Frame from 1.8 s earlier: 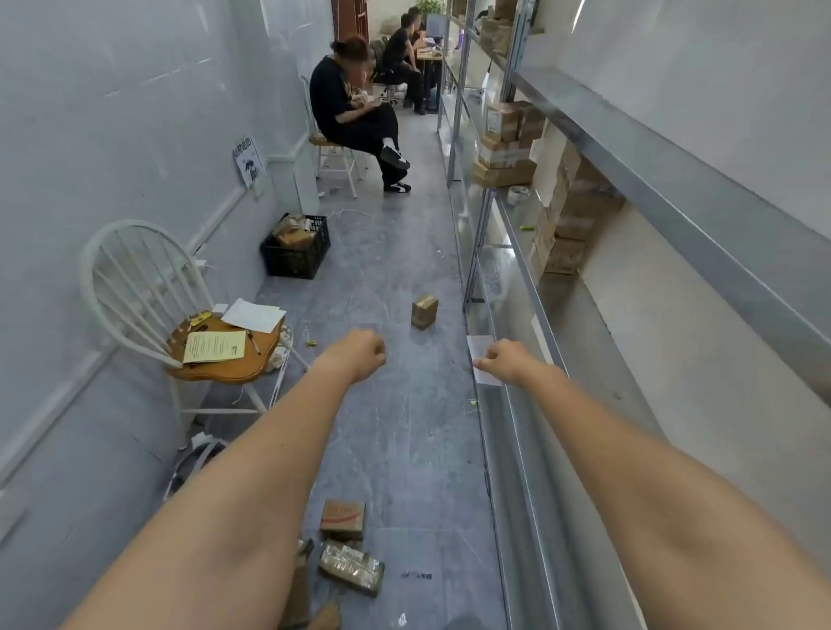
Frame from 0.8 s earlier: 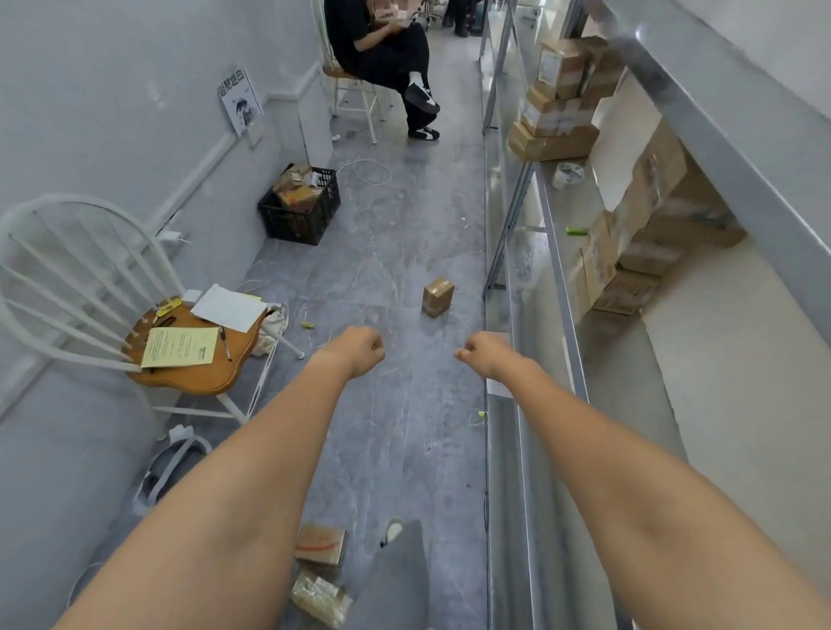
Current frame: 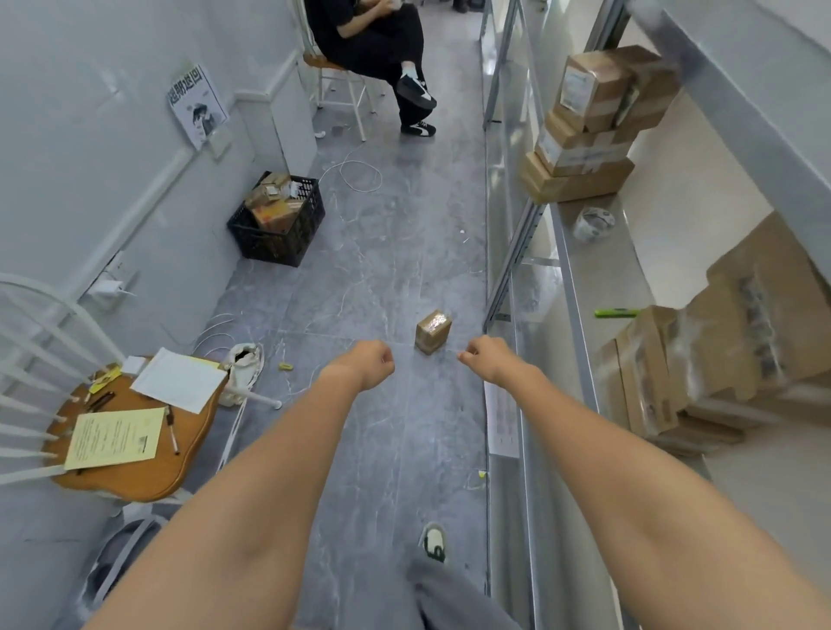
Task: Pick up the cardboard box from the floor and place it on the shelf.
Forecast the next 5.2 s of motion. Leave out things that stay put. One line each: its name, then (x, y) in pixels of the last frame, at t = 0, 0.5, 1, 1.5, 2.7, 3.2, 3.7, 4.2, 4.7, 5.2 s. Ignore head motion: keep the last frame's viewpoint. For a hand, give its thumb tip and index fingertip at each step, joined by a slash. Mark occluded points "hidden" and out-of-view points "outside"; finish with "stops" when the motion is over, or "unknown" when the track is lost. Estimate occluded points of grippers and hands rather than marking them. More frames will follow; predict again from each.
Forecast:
small cardboard box with white and blue label: (432, 331) (432, 331) (432, 331) (432, 331) (430, 332) (438, 274) (448, 193) (449, 223) (465, 249) (578, 236)
left hand: (384, 361)/(382, 373) (387, 272)/(386, 279) (404, 222)/(404, 231) (402, 186)/(401, 195) (420, 324)/(429, 330) (420, 262)/(422, 277) (447, 176)/(445, 189) (456, 206)/(450, 219) (484, 216)/(474, 238) (597, 189)/(588, 227)
right hand: (460, 351)/(472, 363) (457, 276)/(465, 287) (467, 232)/(476, 245) (454, 200)/(462, 214) (433, 311)/(445, 325) (449, 261)/(455, 268) (470, 177)/(468, 185) (478, 206)/(470, 235) (478, 253)/(480, 260) (602, 240)/(596, 255)

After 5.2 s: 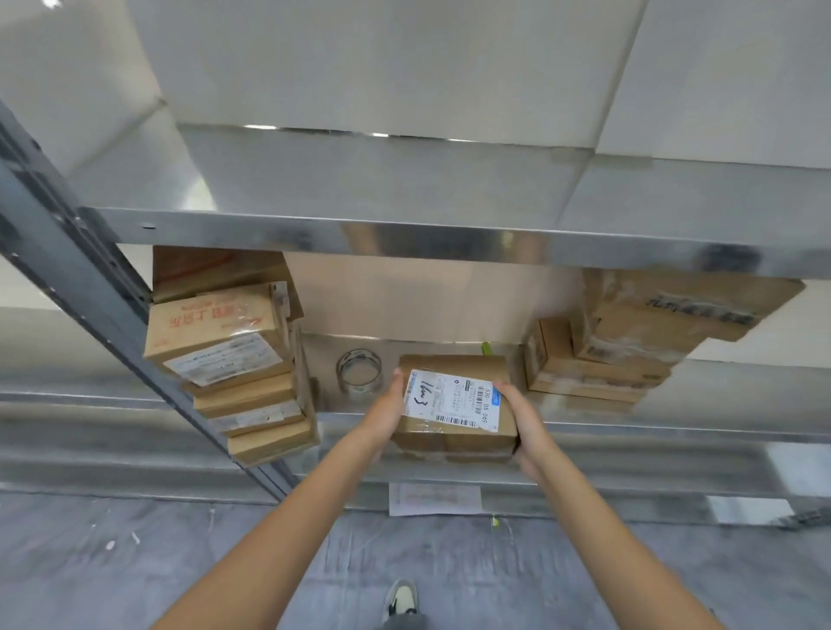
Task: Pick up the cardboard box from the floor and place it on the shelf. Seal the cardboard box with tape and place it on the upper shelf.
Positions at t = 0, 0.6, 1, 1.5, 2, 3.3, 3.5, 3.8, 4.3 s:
small cardboard box with white and blue label: (454, 405) (447, 355) (449, 367) (450, 373) stops
roll of clear tape: (358, 369) (358, 369) (358, 369) (358, 369) (358, 369) (399, 368) (416, 363) (434, 368) (428, 421)
left hand: (398, 368)/(427, 389) (394, 309)/(418, 335) (417, 346)/(405, 344) (418, 377)/(402, 357) (407, 371)/(400, 358) (404, 346)/(412, 353) (428, 364)/(435, 385) (446, 369)/(449, 388) (443, 397)/(441, 431)
right hand: (492, 384)/(480, 390) (493, 314)/(489, 315) (485, 354)/(486, 339) (478, 384)/(488, 365) (479, 387)/(490, 365) (414, 349)/(407, 345) (425, 337)/(419, 339) (440, 340)/(436, 344) (441, 342)/(438, 344)

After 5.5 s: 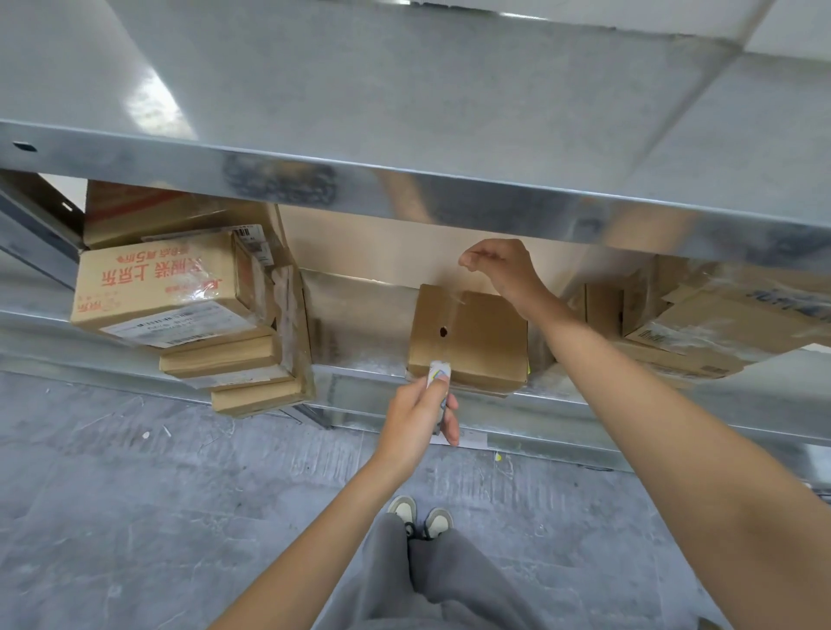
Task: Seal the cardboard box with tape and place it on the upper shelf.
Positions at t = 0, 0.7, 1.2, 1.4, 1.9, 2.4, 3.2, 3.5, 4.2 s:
roll of clear tape: (438, 394) (433, 388) (434, 393) (437, 403) (429, 402) (424, 401) (425, 400) (421, 403) (395, 388)
left hand: (441, 375)/(452, 408) (440, 365)/(449, 392) (445, 368)/(428, 362) (451, 370)/(431, 332) (451, 377)/(432, 336) (447, 373)/(430, 336) (441, 381)/(419, 348) (431, 411)/(427, 434) (401, 409)/(382, 390)
right hand: (463, 260)/(459, 261) (458, 273)/(455, 279) (455, 287)/(470, 286) (456, 289)/(461, 284) (466, 290)/(470, 291) (459, 331)/(445, 293) (456, 392)/(437, 340) (451, 394)/(452, 318) (442, 374)/(455, 298)

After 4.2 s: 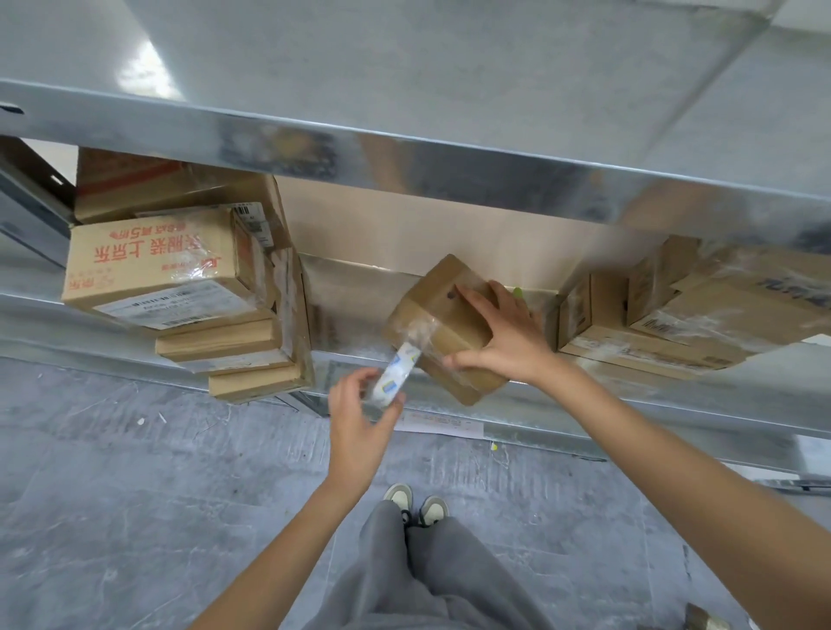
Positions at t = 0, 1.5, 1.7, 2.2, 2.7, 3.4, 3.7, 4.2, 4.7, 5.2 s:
small cardboard box with white and blue label: (457, 330) (446, 333) (450, 333) (452, 333) (431, 344) (444, 344) (441, 339) (440, 340) (443, 334) (462, 337)
roll of clear tape: (396, 374) (375, 297) (373, 305) (375, 311) (423, 285) (440, 290) (403, 288) (375, 303) (377, 305) (385, 306)
left hand: (401, 396)/(383, 376) (352, 303)/(358, 287) (353, 309)/(354, 299) (393, 323)/(400, 322) (413, 283)/(415, 295) (407, 289)/(406, 281) (369, 289)/(382, 264) (345, 309)/(354, 270) (351, 312)/(354, 273) (395, 310)/(388, 315)
right hand: (444, 360)/(458, 285) (411, 340)/(431, 281) (412, 341)/(423, 284) (416, 344)/(420, 288) (451, 334)/(466, 278) (443, 327)/(470, 288) (439, 327)/(470, 288) (438, 327)/(469, 288) (383, 336)/(407, 289) (408, 347)/(441, 287)

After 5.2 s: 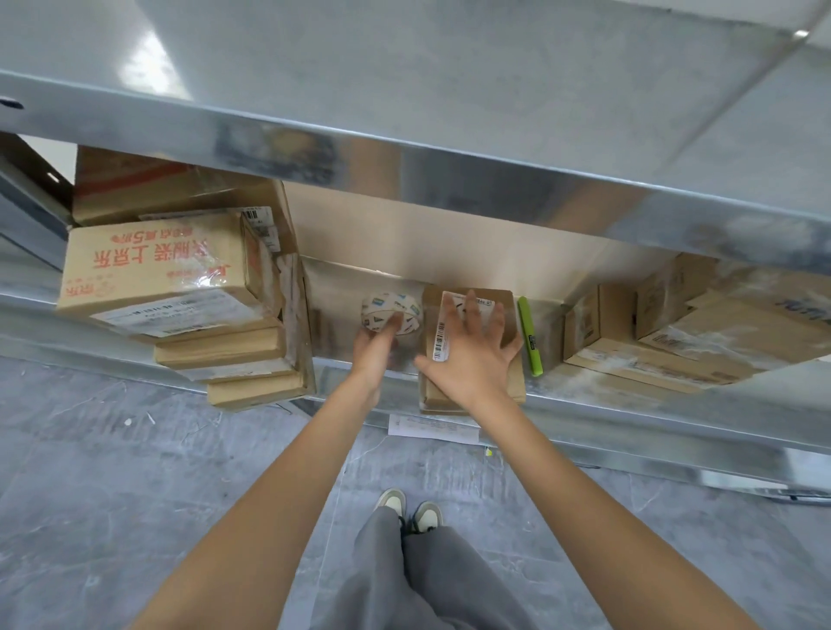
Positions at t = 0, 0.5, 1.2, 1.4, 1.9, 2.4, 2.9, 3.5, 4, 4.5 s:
small cardboard box with white and blue label: (471, 348) (460, 338) (484, 361) (481, 360) (490, 363) (491, 352) (492, 350) (440, 342) (426, 353) (425, 352)
roll of clear tape: (391, 313) (444, 270) (516, 288) (515, 292) (523, 286) (441, 277) (432, 294) (427, 294) (447, 306) (434, 309)
left hand: (402, 318)/(392, 322) (421, 280)/(428, 287) (482, 276)/(471, 275) (482, 277)/(473, 275) (493, 273)/(493, 268) (409, 267)/(417, 264) (451, 305)/(450, 315) (405, 295)/(403, 295) (450, 315)/(433, 264) (478, 313)/(443, 315)
right hand: (415, 356)/(449, 295) (450, 324)/(476, 275) (505, 342)/(511, 305) (500, 333)/(507, 311) (510, 336)/(541, 309) (504, 335)/(538, 303) (506, 338)/(537, 303) (471, 334)/(482, 287) (459, 346)/(465, 310) (460, 346)/(470, 310)

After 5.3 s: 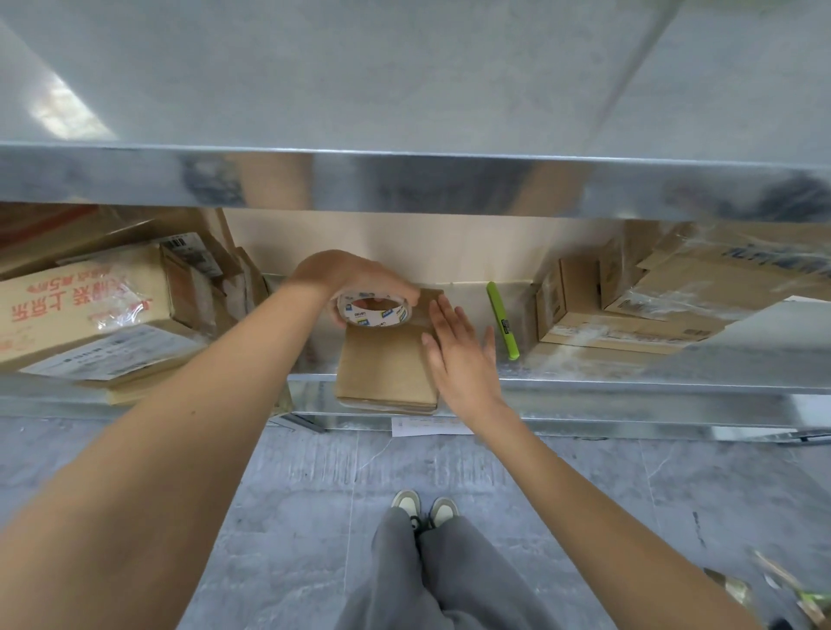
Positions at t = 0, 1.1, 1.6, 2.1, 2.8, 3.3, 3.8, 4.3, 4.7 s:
roll of clear tape: (373, 307) (372, 308) (371, 308) (372, 309) (373, 308) (368, 309) (380, 321) (422, 336) (422, 326)
green utility knife: (503, 321) (462, 371) (453, 374) (467, 335) (437, 332) (469, 334) (475, 328) hidden hidden
left hand: (415, 313)/(395, 311) (412, 311)/(395, 316) (412, 309)/(398, 314) (411, 309)/(396, 315) (411, 307)/(393, 315) (407, 301)/(399, 312) (396, 312)/(408, 312) (432, 325)/(447, 308) (445, 348)/(438, 333)
right hand: (430, 333)/(435, 301) (455, 391)/(440, 360) (456, 383)/(435, 386) (477, 350)/(475, 375) (446, 339)/(461, 370) (477, 347)/(467, 357) (505, 350)/(501, 339) (445, 309)/(440, 307) (442, 321)/(438, 324)

